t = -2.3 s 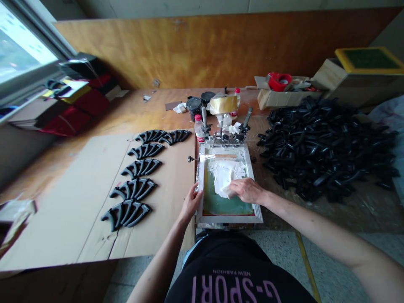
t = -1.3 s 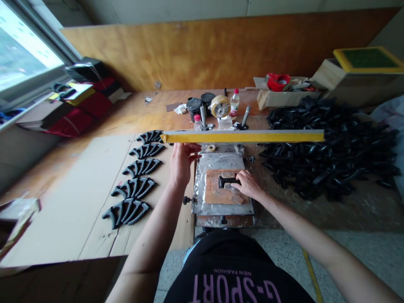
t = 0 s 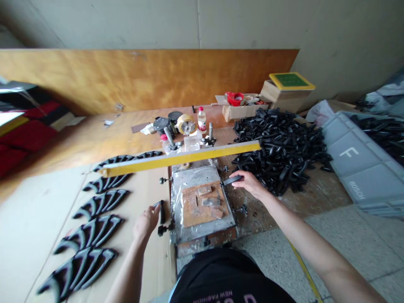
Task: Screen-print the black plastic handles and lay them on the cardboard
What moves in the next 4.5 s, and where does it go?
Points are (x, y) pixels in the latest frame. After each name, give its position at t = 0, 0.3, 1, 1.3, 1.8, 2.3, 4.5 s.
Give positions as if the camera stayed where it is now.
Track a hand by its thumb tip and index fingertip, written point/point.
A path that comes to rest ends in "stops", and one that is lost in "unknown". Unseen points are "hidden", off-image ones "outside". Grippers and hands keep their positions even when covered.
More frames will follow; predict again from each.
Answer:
hinged aluminium printing screen: (183, 157) (183, 157) (198, 201) (198, 199) (198, 199) (187, 174) (179, 202)
small ink-covered squeegee: hidden hidden (195, 171) (198, 194) (200, 207) (184, 160) (184, 160)
black plastic handle: (161, 211) (145, 216) stops
black plastic handle: (232, 179) (203, 198) hidden hidden hidden (142, 219) (142, 219)
left hand: (160, 207)/(158, 212) (154, 180)/(159, 181) (174, 209)/(170, 200) (177, 209)/(173, 201) (176, 209)/(173, 202) (136, 170)/(155, 169) (149, 190)/(163, 189)
right hand: (231, 184)/(229, 177) (209, 197)/(212, 196) (203, 171)/(200, 157) (203, 193)/(201, 196) (204, 205)/(199, 207) (219, 166)/(221, 166) (221, 172)/(219, 171)

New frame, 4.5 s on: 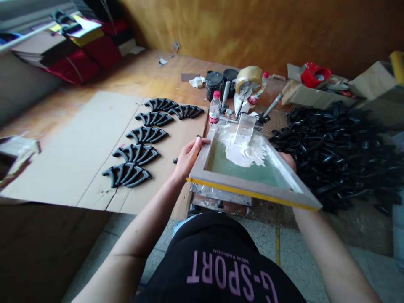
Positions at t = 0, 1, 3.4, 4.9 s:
hinged aluminium printing screen: (243, 164) (230, 170) (237, 171) (259, 143)
small ink-covered squeegee: (245, 129) (233, 177) (239, 140) (239, 140)
left hand: (202, 139)/(210, 144) (205, 167)/(204, 161) (202, 156)/(206, 155) (199, 116)/(212, 120)
right hand: (265, 155)/(261, 153) (237, 178)/(229, 177) (262, 161)/(258, 157) (260, 153)/(259, 158)

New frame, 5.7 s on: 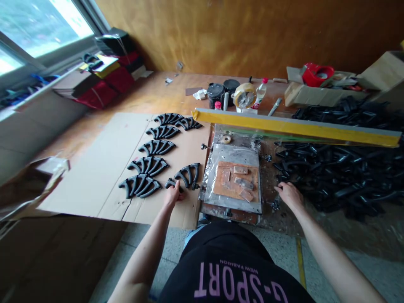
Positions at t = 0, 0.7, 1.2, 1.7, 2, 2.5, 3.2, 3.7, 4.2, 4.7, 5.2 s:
hinged aluminium printing screen: (278, 130) (278, 130) (236, 177) (236, 177) (237, 177) (264, 140) (266, 130) (266, 130) (242, 175) (236, 176) (236, 176)
small ink-covered squeegee: hidden hidden (239, 153) (238, 177) (241, 174) (255, 116) (255, 116) (255, 116) (255, 116) (239, 179) (241, 184)
black plastic handle: hidden (238, 176) hidden hidden hidden (241, 177) (171, 192) stops
left hand: (179, 179)/(182, 188) (200, 122)/(214, 126) (212, 176)/(208, 169) (212, 176)/(210, 173) (212, 176)/(209, 170) (200, 127)/(212, 129) (178, 187)/(181, 193) (196, 162)/(198, 167) (204, 163)/(211, 162) (211, 177)/(209, 172) (211, 178)/(210, 173)
right hand: (277, 187)/(280, 188) (240, 179)/(234, 176) (241, 158)/(241, 151) (243, 180)/(237, 180) (238, 177)/(233, 173) (259, 166)/(262, 167) (293, 164)/(287, 161) (241, 177)/(236, 176) (272, 164)/(267, 159) (243, 180)/(239, 182) (239, 186)/(234, 183)

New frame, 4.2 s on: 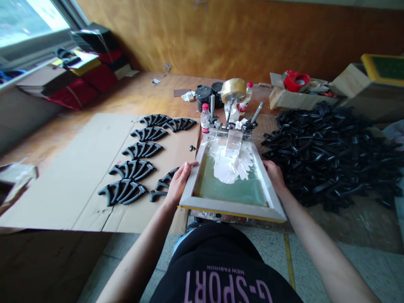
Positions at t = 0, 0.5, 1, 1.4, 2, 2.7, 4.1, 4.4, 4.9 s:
hinged aluminium printing screen: (230, 175) (225, 177) (226, 176) (232, 172) (258, 129) stops
small ink-covered squeegee: (234, 143) (226, 180) (228, 184) (233, 141) stops
black plastic handle: (172, 179) (172, 179) (172, 179) (172, 179) (172, 179) (172, 179) (177, 159) stops
black plastic handle: (162, 184) (162, 184) (162, 184) (162, 184) (162, 184) (151, 185) (161, 165) stops
black plastic handle: (158, 194) (158, 194) (158, 194) (158, 194) (158, 194) (158, 194) (162, 177) stops
black plastic handle: hidden hidden hidden hidden (222, 175) (159, 213) (154, 195) stops
left hand: (190, 164)/(198, 164) (199, 179)/(198, 174) (199, 179)/(198, 175) (184, 157)/(196, 159) (216, 181)/(221, 185) (160, 207)/(167, 218) (171, 173)/(175, 183) (171, 173)/(175, 183) (172, 178)/(173, 180)
right hand: (258, 164)/(253, 159) (230, 180)/(227, 182) (226, 186)/(222, 184) (254, 136)/(257, 128) (228, 178)/(231, 180) (171, 189)/(170, 183) (174, 169)/(177, 165) (172, 172)/(175, 168) (170, 171)/(176, 168)

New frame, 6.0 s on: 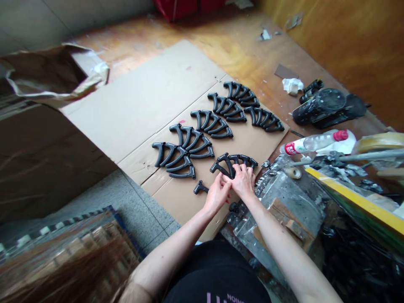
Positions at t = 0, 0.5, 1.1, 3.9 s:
black plastic handle: (252, 162) (275, 145) (271, 142) hidden
black plastic handle: (246, 161) (269, 140) (264, 138) hidden
black plastic handle: (240, 161) (262, 137) (257, 135) hidden
black plastic handle: (230, 164) (255, 135) (249, 134) hidden
black plastic handle: (220, 168) (247, 134) (241, 133) hidden
black plastic handle: (202, 188) (202, 188) (204, 187) (292, 257)
left hand: (229, 182)/(222, 171) (234, 182)/(234, 174) (216, 196)/(215, 196) (286, 267)/(281, 256)
right hand: (226, 173)/(233, 168) (247, 142)/(257, 141) (247, 153)/(254, 144) unknown

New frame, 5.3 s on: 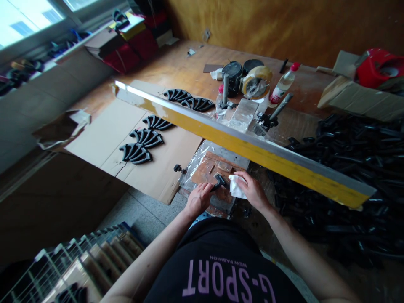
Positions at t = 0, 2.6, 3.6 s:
black plastic handle: (218, 183) (219, 184) (250, 190)
white wiping cloth: (237, 186) hidden (280, 116)
left hand: (214, 192)/(214, 191) (213, 191)/(214, 192) (247, 197)/(251, 194)

